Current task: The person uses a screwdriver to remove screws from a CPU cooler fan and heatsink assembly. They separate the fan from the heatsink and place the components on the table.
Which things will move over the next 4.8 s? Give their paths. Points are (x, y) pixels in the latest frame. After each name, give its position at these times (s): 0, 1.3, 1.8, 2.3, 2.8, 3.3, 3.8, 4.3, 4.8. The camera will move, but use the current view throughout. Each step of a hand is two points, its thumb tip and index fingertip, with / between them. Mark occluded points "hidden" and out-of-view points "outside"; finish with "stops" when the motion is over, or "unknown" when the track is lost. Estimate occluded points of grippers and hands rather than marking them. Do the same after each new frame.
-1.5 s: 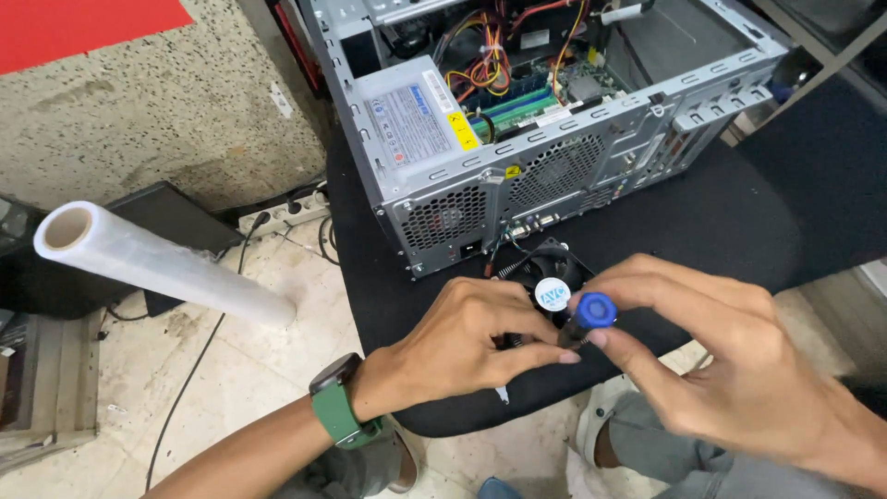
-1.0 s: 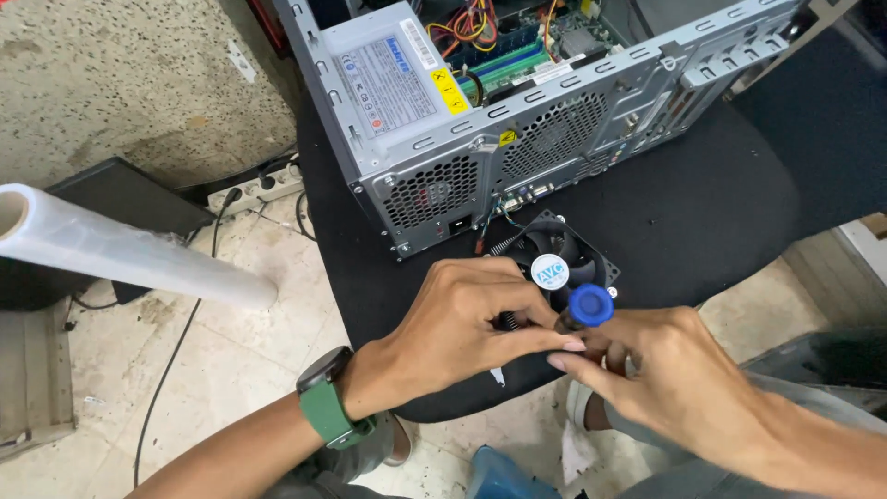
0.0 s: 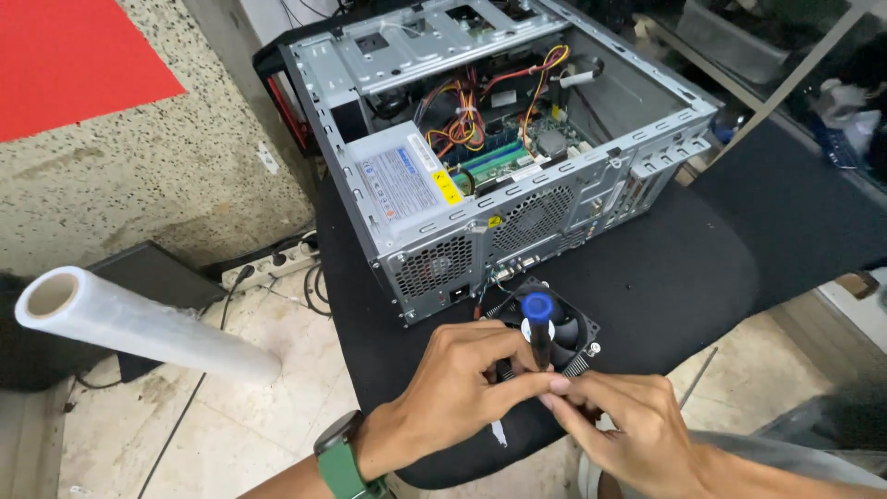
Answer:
black screwdriver with blue cap: (542, 352) (504, 318) (499, 306) (489, 298) (504, 291) (527, 291) (620, 342) (678, 298) (678, 252)
small black screw: hidden (538, 392) (537, 386) (543, 386) (641, 272) (635, 274) (637, 262) stops
left hand: (563, 379)/(533, 379) (549, 361)/(518, 365) (544, 353)/(524, 358) (542, 348)/(517, 358) (541, 353)/(529, 356) (548, 357)/(537, 355) (580, 377)/(579, 371) (617, 396)/(555, 277) (565, 376)/(547, 305)
right hand: (547, 396)/(561, 390) (542, 400)/(549, 399) (540, 397)/(548, 399) (549, 400)/(550, 395) (645, 282)/(649, 272) (641, 282)/(640, 275) (736, 289)/(705, 190) (719, 248)/(742, 213) (738, 220)/(745, 200)

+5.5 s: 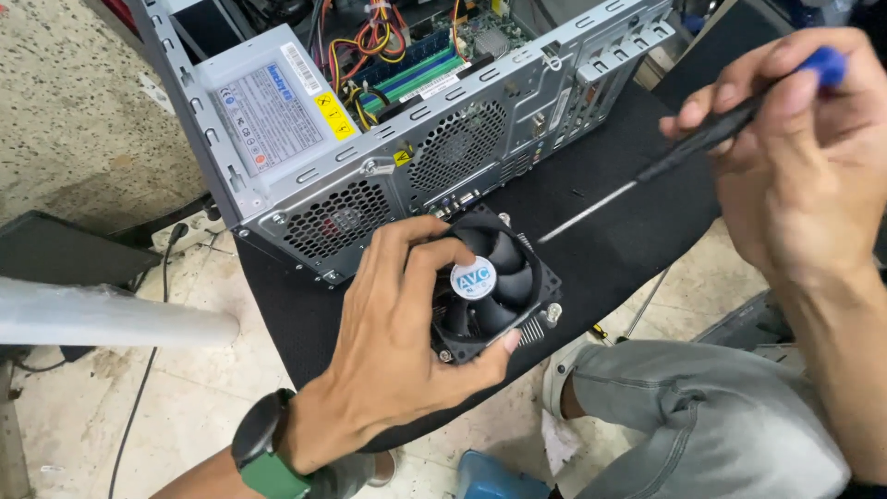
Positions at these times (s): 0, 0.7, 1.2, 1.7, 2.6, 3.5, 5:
black screwdriver with blue cap: (672, 159) (559, 261) (653, 230) (606, 241) (547, 232) (566, 208) (572, 230)
black CPU cooler fan with heatsink: (477, 283) (484, 307) (488, 307) (491, 306) (494, 307) (494, 305) (495, 329)
left hand: (513, 332)/(461, 257) (485, 356)/(507, 289) (551, 392)/(499, 245) (541, 367)/(502, 248) (540, 365)/(505, 253) (540, 364)/(511, 249) (562, 262)/(561, 232)
right hand: (797, 83)/(776, 71) (546, 285)/(519, 252) (716, 218)/(680, 194) (607, 243)/(614, 223) (507, 242)/(524, 166) (533, 220)/(551, 144) (621, 226)/(609, 129)

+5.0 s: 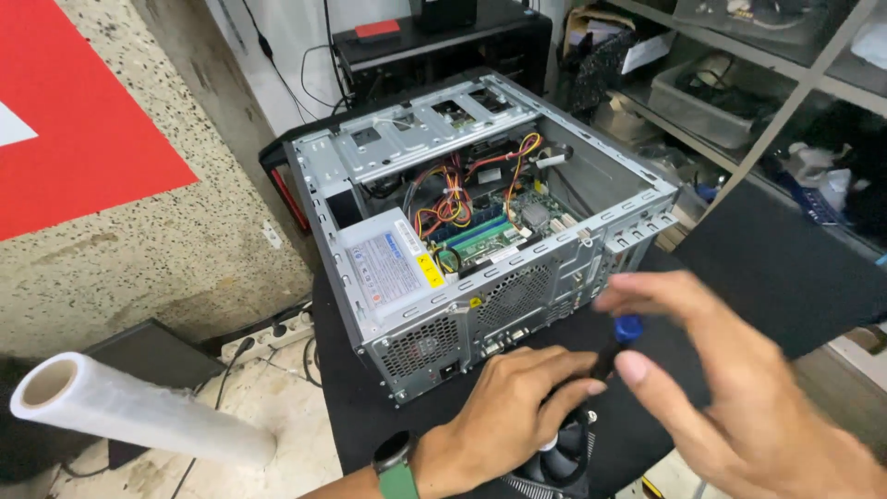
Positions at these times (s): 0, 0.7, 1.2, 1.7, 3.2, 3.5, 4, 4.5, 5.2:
black screwdriver with blue cap: (607, 360) (614, 337) (604, 347) (601, 348) (599, 358) (606, 363) stops
left hand: (600, 387)/(598, 362) (594, 377)/(584, 374) (598, 382)/(599, 381) (599, 385)/(594, 383) (598, 390)/(586, 384) (599, 393)/(591, 388) (600, 394)/(576, 391) (600, 394)/(591, 384) (597, 390)/(593, 387)
right hand: (647, 360)/(629, 286) (590, 296)/(613, 335) (574, 342)/(577, 334) (573, 354)/(583, 351) (574, 377)/(583, 364) (598, 372)/(567, 354) (598, 372)/(567, 350) (609, 369)/(572, 345) (590, 382)/(584, 350)

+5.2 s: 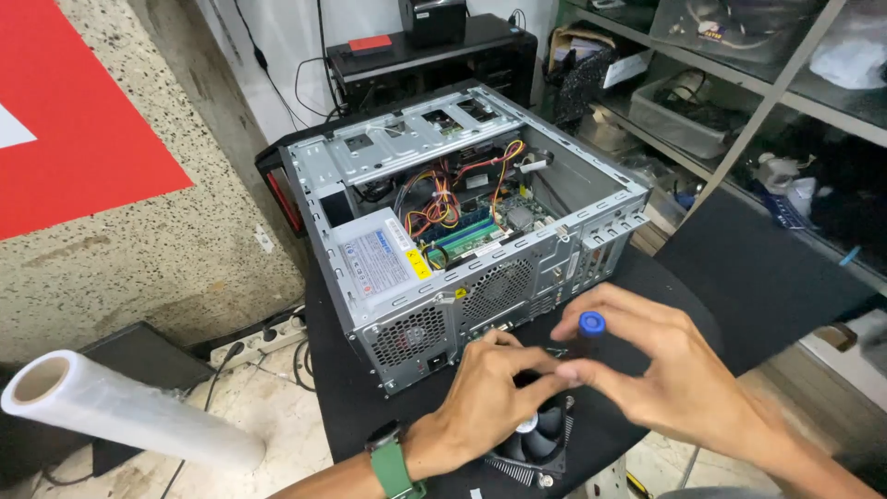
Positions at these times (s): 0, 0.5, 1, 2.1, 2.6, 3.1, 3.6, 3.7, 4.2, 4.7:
black screwdriver with blue cap: (579, 352) (577, 343) (563, 352) hidden (524, 318) (564, 316) (624, 366) (637, 370) (684, 340) (697, 329)
black CPU cooler fan with heatsink: (527, 427) (523, 415) (525, 414) hidden (530, 425) (530, 425) (530, 425) (530, 425) (534, 421) (521, 409)
left hand: (572, 377)/(568, 374) (572, 376)/(569, 371) (575, 378)/(556, 367) (676, 381)/(667, 377) (562, 345)/(564, 361) (567, 358)/(563, 342) (601, 426)/(597, 389) (607, 431)/(601, 388) (595, 441)/(518, 338) (568, 421)/(498, 356)
right hand: (562, 364)/(557, 335) (574, 347)/(568, 316) (603, 347)/(575, 339) (564, 355)/(551, 336) (610, 332)/(611, 332) (617, 336)/(615, 332) (665, 338)/(666, 240) (674, 332)/(681, 261) (726, 280)/(747, 239) (736, 261)/(750, 230)

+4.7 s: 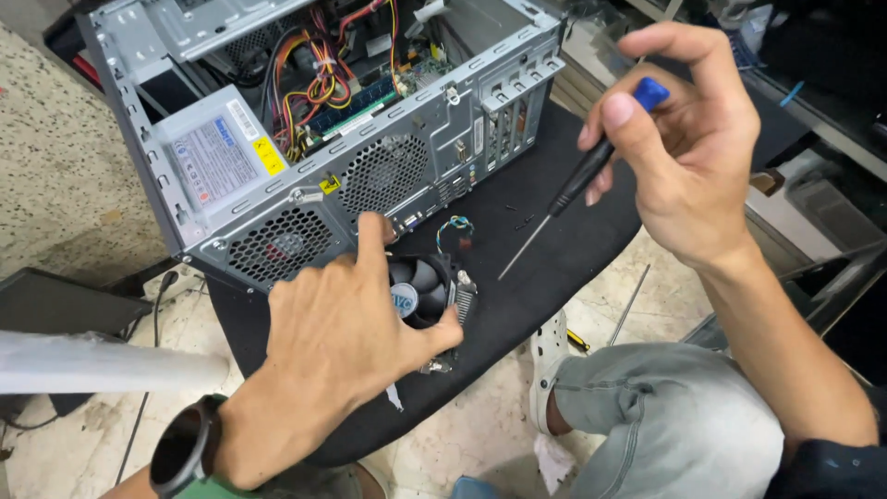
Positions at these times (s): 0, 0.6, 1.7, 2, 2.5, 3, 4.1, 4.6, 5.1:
black screwdriver with blue cap: (570, 191) (585, 194) (455, 248) (440, 248) (417, 248) (436, 242) (438, 227) (439, 240) (440, 241)
black CPU cooler fan with heatsink: (407, 304) (411, 329) (397, 331) (397, 327) (401, 328) (402, 329) (396, 328) (393, 335) (392, 337)
left hand: (455, 308)/(379, 253) (443, 386)/(408, 262) (368, 391)/(420, 283) (443, 369)/(438, 271) (438, 287)/(451, 271) (443, 290)/(460, 266) (445, 279)/(460, 287) (440, 283)/(458, 285) (431, 279)/(456, 288)
right hand: (609, 99)/(629, 55) (629, 84)/(651, 40) (459, 229)/(445, 187) (398, 245)/(379, 228) (396, 245)/(396, 232) (415, 250)/(424, 237) (380, 224)/(392, 232) (410, 267)/(425, 252) (412, 282)/(432, 254)

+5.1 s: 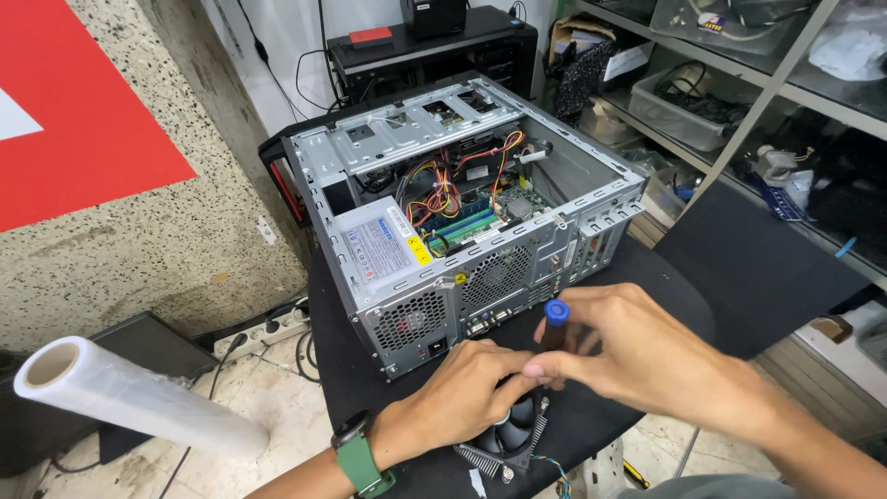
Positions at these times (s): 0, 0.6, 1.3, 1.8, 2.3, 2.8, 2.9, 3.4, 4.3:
black screwdriver with blue cap: (552, 340) (548, 348) (554, 342) (553, 349) (551, 340) (554, 348) (553, 359) stops
left hand: (543, 371)/(557, 384) (546, 380)/(558, 385) (553, 380)/(557, 375) (549, 379)/(544, 380) (554, 376)/(537, 376) (561, 381)/(555, 377) (559, 383)/(557, 374) (563, 382)/(536, 380) (558, 388)/(549, 376)
right hand: (527, 371)/(543, 350) (534, 367)/(539, 370) (534, 361)/(533, 348) (525, 370)/(543, 357) (547, 355)/(510, 328) (549, 358)/(524, 340) (554, 360)/(503, 334) (557, 359)/(517, 319) (574, 358)/(547, 327)

